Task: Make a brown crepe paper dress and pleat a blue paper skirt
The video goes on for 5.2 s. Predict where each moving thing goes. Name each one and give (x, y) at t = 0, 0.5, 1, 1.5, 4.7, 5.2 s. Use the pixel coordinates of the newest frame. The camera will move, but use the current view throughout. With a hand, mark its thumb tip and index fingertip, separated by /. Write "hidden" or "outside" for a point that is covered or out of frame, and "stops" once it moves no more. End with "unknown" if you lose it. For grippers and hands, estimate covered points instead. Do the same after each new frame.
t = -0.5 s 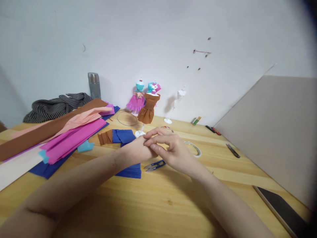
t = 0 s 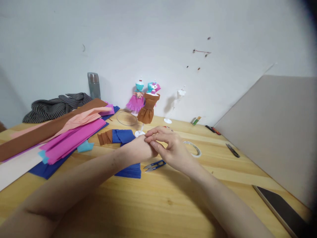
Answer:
right hand: (153, 141)/(145, 145) (149, 148)/(138, 147) (139, 160)/(129, 156) (141, 157)/(129, 157) (142, 163)/(146, 166) (146, 159)/(149, 163)

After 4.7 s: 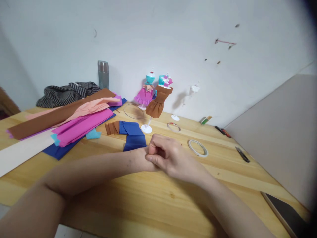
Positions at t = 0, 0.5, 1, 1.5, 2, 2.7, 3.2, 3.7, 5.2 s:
blue crepe paper strip: (135, 143) (135, 143) (135, 143) (135, 150) stops
right hand: (151, 155)/(155, 158) (155, 151)/(159, 155) (149, 150)/(154, 157) (136, 175)/(135, 159) (137, 168)/(137, 158) (140, 161)/(138, 160) (141, 162)/(138, 161) (140, 163)/(138, 163) (141, 163)/(139, 164)

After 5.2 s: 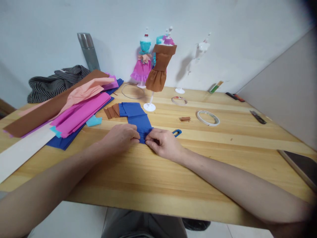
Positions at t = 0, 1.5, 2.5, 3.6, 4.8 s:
left hand: (138, 139)/(136, 143) (141, 140)/(136, 144) (138, 140)/(136, 144) (131, 140)/(131, 142) (132, 139)/(133, 140)
right hand: (147, 142)/(146, 143) (149, 141)/(148, 144) (148, 142)/(147, 144) (150, 141)/(153, 145) (150, 141)/(150, 141)

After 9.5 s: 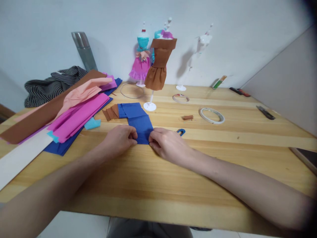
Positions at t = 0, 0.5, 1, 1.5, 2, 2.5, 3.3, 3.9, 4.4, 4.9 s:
left hand: (134, 141)/(135, 141) (133, 141)/(134, 143) (134, 140)/(139, 142) (134, 141)/(135, 142) (135, 141)/(134, 141) (134, 141)/(135, 140) (133, 140)/(135, 143) (134, 138)/(135, 143) (140, 142)/(144, 140) (142, 139)/(141, 142)

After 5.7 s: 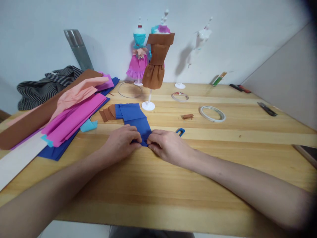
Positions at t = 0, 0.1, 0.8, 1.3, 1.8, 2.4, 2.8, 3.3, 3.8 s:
left hand: (139, 143)/(139, 145) (138, 143)/(138, 145) (135, 142)/(135, 144) (135, 143)/(135, 146) (134, 142)/(135, 143) (136, 142)/(137, 143) (135, 142)/(134, 144) (135, 142)/(134, 141) (134, 142)/(134, 141)

